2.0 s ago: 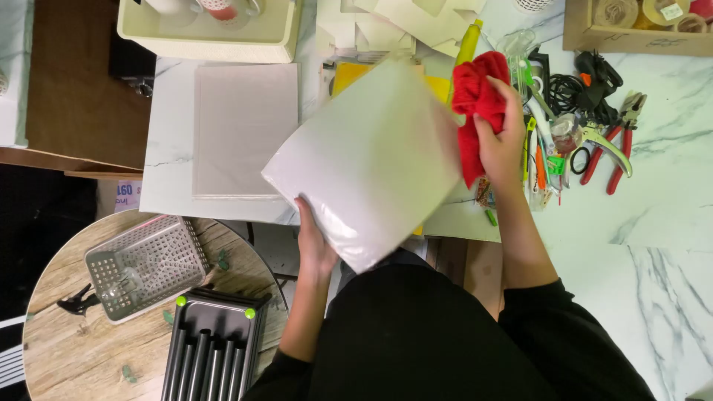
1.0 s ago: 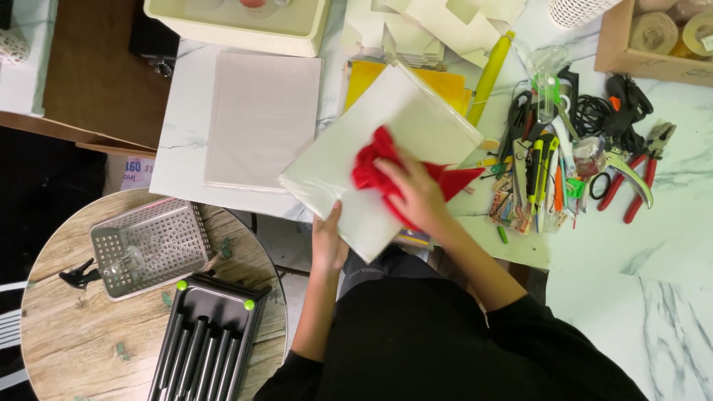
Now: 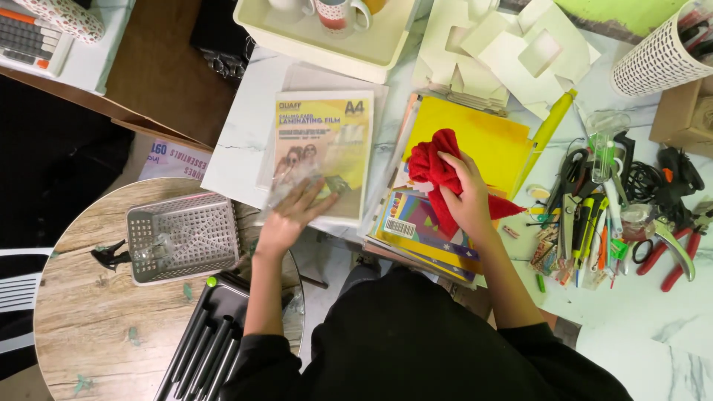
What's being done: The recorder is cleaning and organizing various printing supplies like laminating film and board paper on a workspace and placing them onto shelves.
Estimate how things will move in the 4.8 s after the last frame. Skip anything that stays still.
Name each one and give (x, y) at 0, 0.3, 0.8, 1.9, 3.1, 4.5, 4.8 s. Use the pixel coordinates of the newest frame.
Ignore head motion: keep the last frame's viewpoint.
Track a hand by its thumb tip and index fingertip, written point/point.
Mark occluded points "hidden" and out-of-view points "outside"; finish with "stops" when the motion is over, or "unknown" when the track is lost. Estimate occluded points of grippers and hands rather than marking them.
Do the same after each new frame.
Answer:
red cleaning cloth: (440, 173) (435, 173) (420, 183) (457, 105) (454, 166) (447, 161) (447, 149)
A4 laminating film pack: (320, 154) (318, 146) (315, 134) stops
left hand: (300, 203)/(336, 191) (306, 202)/(332, 188) (392, 218)/(388, 178) (391, 209)/(379, 175) (428, 212)/(413, 160) (426, 218)/(411, 164) (424, 217)/(409, 165)
right hand: (443, 184)/(443, 154) (437, 187)/(437, 157) (416, 197)/(401, 171) (445, 106)/(445, 82) (431, 163)/(432, 139) (433, 145)/(435, 125) (435, 132)/(440, 110)

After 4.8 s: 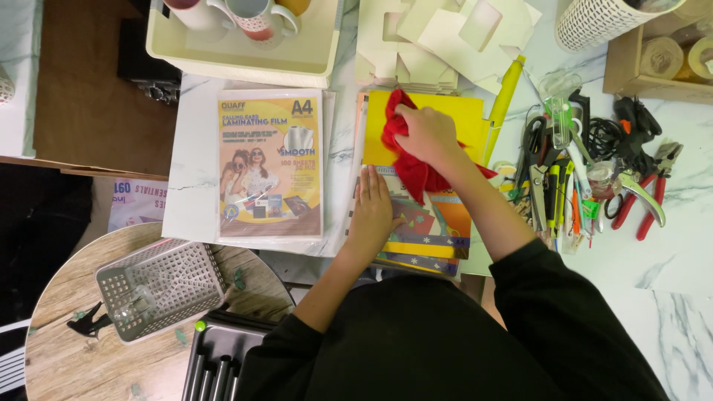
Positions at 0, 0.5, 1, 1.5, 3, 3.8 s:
red cleaning cloth: (412, 150) (425, 146) (447, 139) (432, 212) (551, 164) (384, 231)
gold mirror board paper pack: (421, 169) (421, 169) (421, 169) (421, 169) (404, 164) (403, 178)
left hand: (404, 222)/(378, 174) (404, 221)/(381, 172) (405, 213)/(374, 171) (388, 200)/(376, 166) (347, 229)/(358, 215) (335, 227)/(352, 205)
right hand: (397, 135)/(398, 111) (406, 131)/(410, 108) (432, 150)/(431, 118) (410, 228)/(399, 207) (545, 165)/(573, 139) (377, 244)/(359, 214)

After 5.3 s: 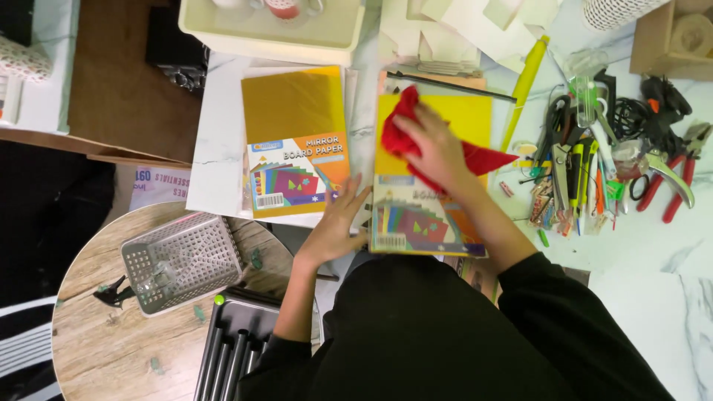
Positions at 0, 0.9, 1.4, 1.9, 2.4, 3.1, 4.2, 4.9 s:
red cleaning cloth: (418, 136) (405, 189) (423, 106) (432, 180) (474, 103) (473, 210) (593, 170) (495, 145)
gold mirror board paper pack: (431, 173) (431, 173) (431, 173) (431, 173) (431, 173) (431, 173) (473, 181) (407, 168)
left hand: (367, 237)/(368, 185) (394, 235)/(384, 200) (396, 239)/(388, 190) (393, 238)/(387, 191) (395, 236)/(392, 190) (409, 238)/(405, 187) (452, 248)/(469, 223) (366, 206)/(363, 194)
right hand: (406, 148)/(403, 115) (390, 195)/(376, 166) (409, 103)/(401, 70) (426, 190)/(413, 156) (468, 108)/(470, 72) (480, 230)/(459, 206) (579, 191)/(601, 159) (491, 137)/(505, 104)

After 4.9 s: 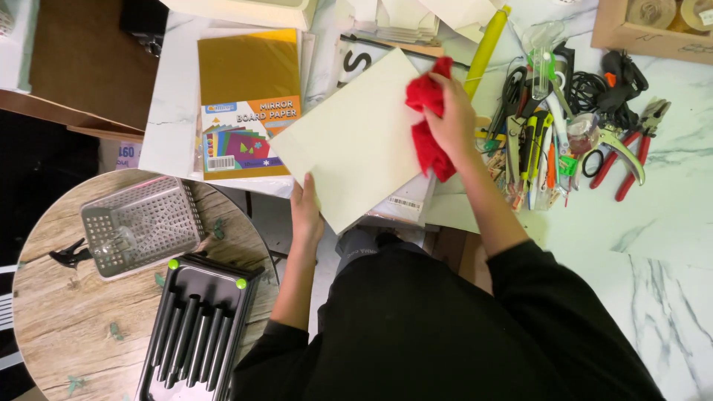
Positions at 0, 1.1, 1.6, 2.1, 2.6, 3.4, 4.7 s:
red cleaning cloth: (429, 114) (364, 127) (363, 134) (364, 133) (342, 146) (349, 97) (451, 106)
gold mirror board paper pack: (354, 140) (242, 91) (232, 101) (241, 110) stops
left hand: (308, 176)/(310, 165) (189, 158)/(198, 151) (219, 165)/(231, 142) (239, 179)/(238, 146) (319, 189)/(314, 153) (324, 186)/(319, 149) (348, 127)/(334, 96)
right hand: (427, 106)/(435, 71) (362, 129)/(358, 97) (362, 141)/(357, 104) (362, 136)/(358, 102) (341, 162)/(328, 122) (346, 106)/(333, 71) (448, 102)/(464, 71)

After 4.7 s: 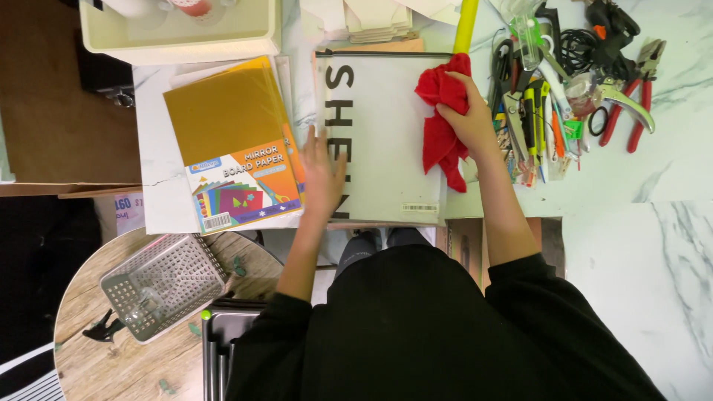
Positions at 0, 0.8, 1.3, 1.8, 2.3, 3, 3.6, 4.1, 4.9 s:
red cleaning cloth: (443, 111) (450, 91) (573, 16) (469, 153) (412, 152) (380, 53) (415, 161) (462, 137) (282, 169)
white SHEIN zip bag: (381, 137) (381, 148) (395, 63) (374, 106) (372, 118) (370, 122) (378, 116) (367, 136) (220, 162)
left hand: (344, 156)/(323, 130) (318, 61)/(314, 61) (263, 7)/(262, 7) (285, 135)/(285, 127) (329, 194)/(313, 184) (330, 198)/(319, 192) (325, 190)/(315, 179) (335, 199)/(323, 169) (193, 223)/(181, 207)
right hand: (440, 108)/(449, 73) (447, 75)/(463, 52) (536, 11)/outside (485, 170)/(479, 149) (413, 167)/(401, 140) (381, 71)/(363, 40) (414, 181)/(403, 155) (459, 130)/(461, 104) (275, 176)/(274, 138)

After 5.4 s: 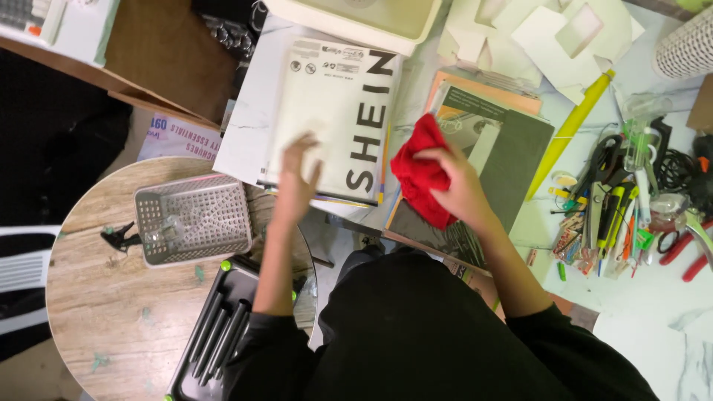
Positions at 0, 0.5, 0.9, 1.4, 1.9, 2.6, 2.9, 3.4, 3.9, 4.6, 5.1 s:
red cleaning cloth: (423, 169) (468, 123) (432, 191) (530, 133) (532, 176) (531, 181) (527, 178) (535, 159) (535, 150) (555, 161) (676, 158)
dark binding cover pack: (474, 176) (474, 176) (474, 176) (474, 176) (465, 171) (468, 173) (468, 173) (461, 173) (460, 169) (471, 178) (538, 121)
left hand: (322, 162)/(317, 141) (404, 210)/(391, 177) (404, 203)/(400, 175) (421, 172)/(416, 147) (424, 130)/(419, 125) (428, 123)/(418, 125) (427, 116)/(419, 122) (430, 103)/(423, 103) (423, 88)/(416, 89) (445, 97)/(444, 98) (465, 72)/(466, 72)
right hand: (421, 182)/(418, 154) (466, 140)/(466, 113) (436, 216)/(423, 186) (515, 156)/(537, 122) (525, 178)/(561, 160) (527, 181)/(555, 161) (521, 179)/(557, 160) (533, 157)/(561, 141) (535, 149)/(563, 132) (542, 159)/(574, 138) (631, 157)/(686, 136)

